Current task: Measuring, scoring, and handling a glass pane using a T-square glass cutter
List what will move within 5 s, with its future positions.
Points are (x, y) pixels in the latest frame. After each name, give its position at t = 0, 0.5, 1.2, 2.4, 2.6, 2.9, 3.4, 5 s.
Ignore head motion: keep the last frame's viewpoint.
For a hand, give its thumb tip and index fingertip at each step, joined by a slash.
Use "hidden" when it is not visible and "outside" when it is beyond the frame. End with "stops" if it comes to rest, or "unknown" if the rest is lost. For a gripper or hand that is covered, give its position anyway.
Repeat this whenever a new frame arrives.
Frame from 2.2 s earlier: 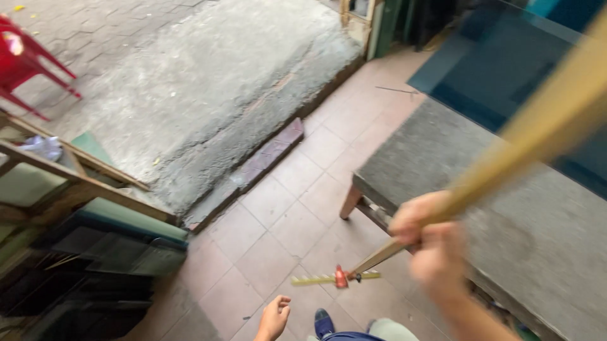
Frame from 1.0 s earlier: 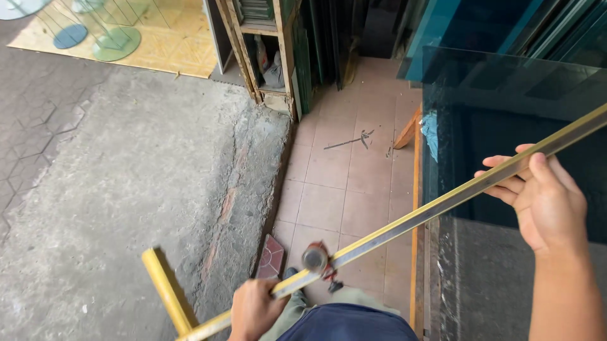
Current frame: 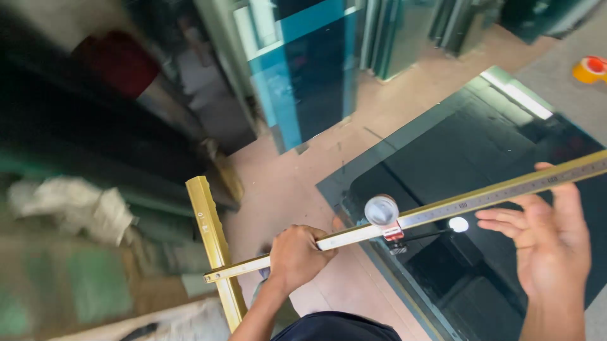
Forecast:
yellow T-square glass cutter: (384, 227) (357, 54) (458, 39) (534, 75) (537, 73) (541, 76) (534, 108) (537, 114)
left hand: (336, 240)/(323, 259) (321, 64)/(308, 66) (394, 37)/(413, 4) (476, 67)/(476, 68) (479, 66)/(478, 67) (478, 67)/(477, 72) (472, 78)/(467, 82) (477, 79)/(469, 81)
right hand: (531, 200)/(535, 169) (339, 61)/(347, 52) (478, 31)/(472, 37) (580, 70)/(569, 78) (584, 65)/(574, 74) (584, 67)/(574, 76) (554, 118)/(547, 121) (555, 121)/(548, 118)

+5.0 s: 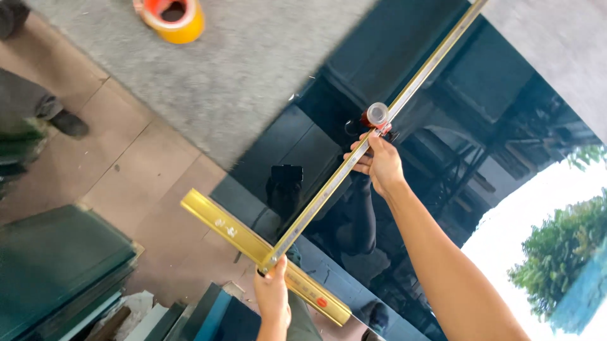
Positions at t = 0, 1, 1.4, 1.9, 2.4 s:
yellow T-square glass cutter: (356, 156) outside outside hidden hidden
left hand: (284, 256)/(274, 254) outside unknown
right hand: (374, 135)/(360, 139) outside outside unknown

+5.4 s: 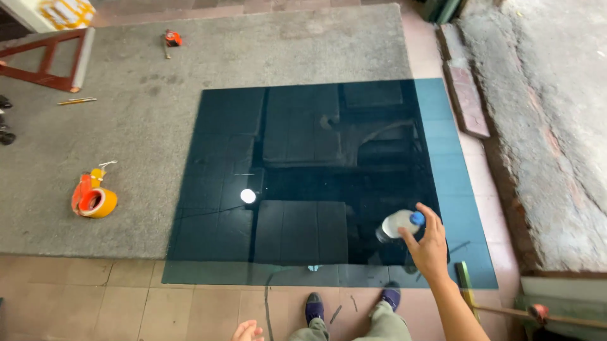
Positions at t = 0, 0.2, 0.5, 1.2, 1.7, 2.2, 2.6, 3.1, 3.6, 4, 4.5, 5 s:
dark blue tinted glass pane: (322, 175) (322, 175) (319, 183) (318, 217) (332, 241) (323, 232) (314, 235) (307, 238) (314, 237) (303, 240) (288, 238) (247, 244)
clear plastic bottle with blue cap: (398, 225) (417, 302) (417, 302) (417, 302) (417, 302) (417, 302) (438, 308) (496, 288) (504, 270) (423, 266) (257, 264) (158, 260)
left hand: (252, 322)/(256, 320) (250, 303)/(253, 305) (252, 270)/(259, 269) (245, 323)/(250, 327) outside outside outside outside outside outside outside outside
right hand: (402, 230)/(421, 209) (428, 257)/(453, 258) (419, 273)/(412, 279) (422, 338)/(412, 340) outside outside (398, 315)/(421, 298) (479, 299)/(495, 305) (491, 275)/(519, 271) (424, 278)/(446, 267) (278, 278)/(299, 260) (180, 271)/(199, 251)

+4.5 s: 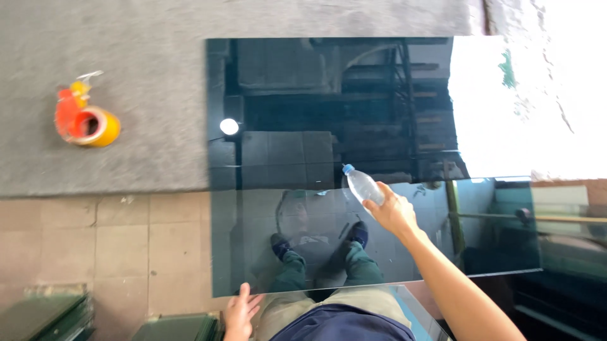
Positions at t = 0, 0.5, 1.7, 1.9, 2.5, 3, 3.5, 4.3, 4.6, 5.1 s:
dark blue tinted glass pane: (365, 161) (346, 167) (357, 161) (367, 165) (383, 166) (375, 162) (371, 157) (381, 162) (372, 161) (369, 160)
clear plastic bottle with blue cap: (364, 188) (241, 190) (172, 158) stops
left hand: (245, 284)/(248, 293) (244, 283)/(248, 298) (245, 286)/(253, 299) (256, 287)/(259, 302) (272, 290)/(275, 298) (274, 287)/(276, 292) (274, 285)/(278, 291) (270, 291)/(276, 297) stops
right hand: (365, 201)/(378, 183) (257, 201)/(268, 179) (247, 190)/(256, 159) (402, 239)/(424, 229) (451, 273)/(438, 274) (447, 271)/(436, 274) (445, 271)/(438, 277) (447, 277)/(439, 281) (441, 275)/(434, 279) (437, 273)/(431, 279)

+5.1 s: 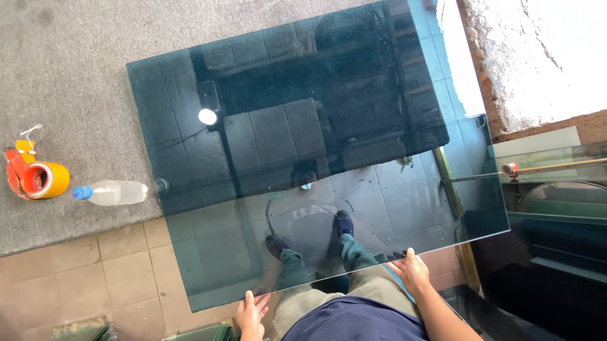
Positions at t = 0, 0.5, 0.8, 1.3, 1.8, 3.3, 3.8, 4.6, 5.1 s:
dark blue tinted glass pane: (308, 152) (314, 155) (318, 162) (320, 166) (304, 96) stops
long dark tinted glass strip: hidden hidden hidden hidden (340, 224) (331, 221) (349, 224) (358, 218) (359, 180)
left hand: (247, 293)/(255, 296) (248, 291)/(254, 294) (246, 295)/(254, 297) (246, 292)/(255, 303) (245, 295)/(250, 308) (250, 295)/(254, 300) (232, 307)/(254, 315) (219, 309)/(228, 313) (251, 226)/(215, 204)
right hand: (411, 249)/(406, 255) (410, 249)/(411, 255) (415, 252)/(407, 256) (419, 254)/(412, 264) (425, 256)/(415, 270) (417, 253)/(409, 262) (447, 257)/(439, 265) (454, 246)/(449, 254) (472, 143)/(450, 143)

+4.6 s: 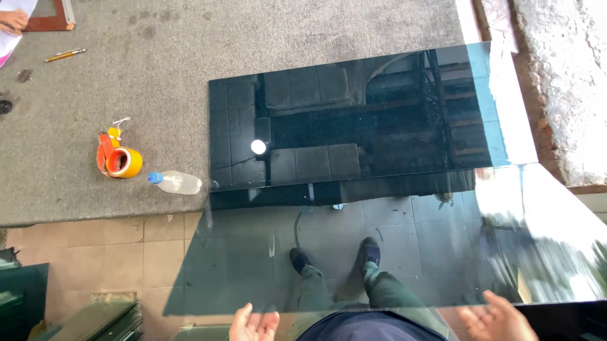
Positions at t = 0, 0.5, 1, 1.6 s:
long dark tinted glass strip: (389, 246) (396, 208) (372, 177) (365, 122)
left hand: (246, 305)/(252, 311) (304, 227)/(279, 204) (334, 159)/(317, 158) (320, 88)/(307, 91)
right hand: (488, 294)/(482, 302) (517, 190)/(494, 187) unknown

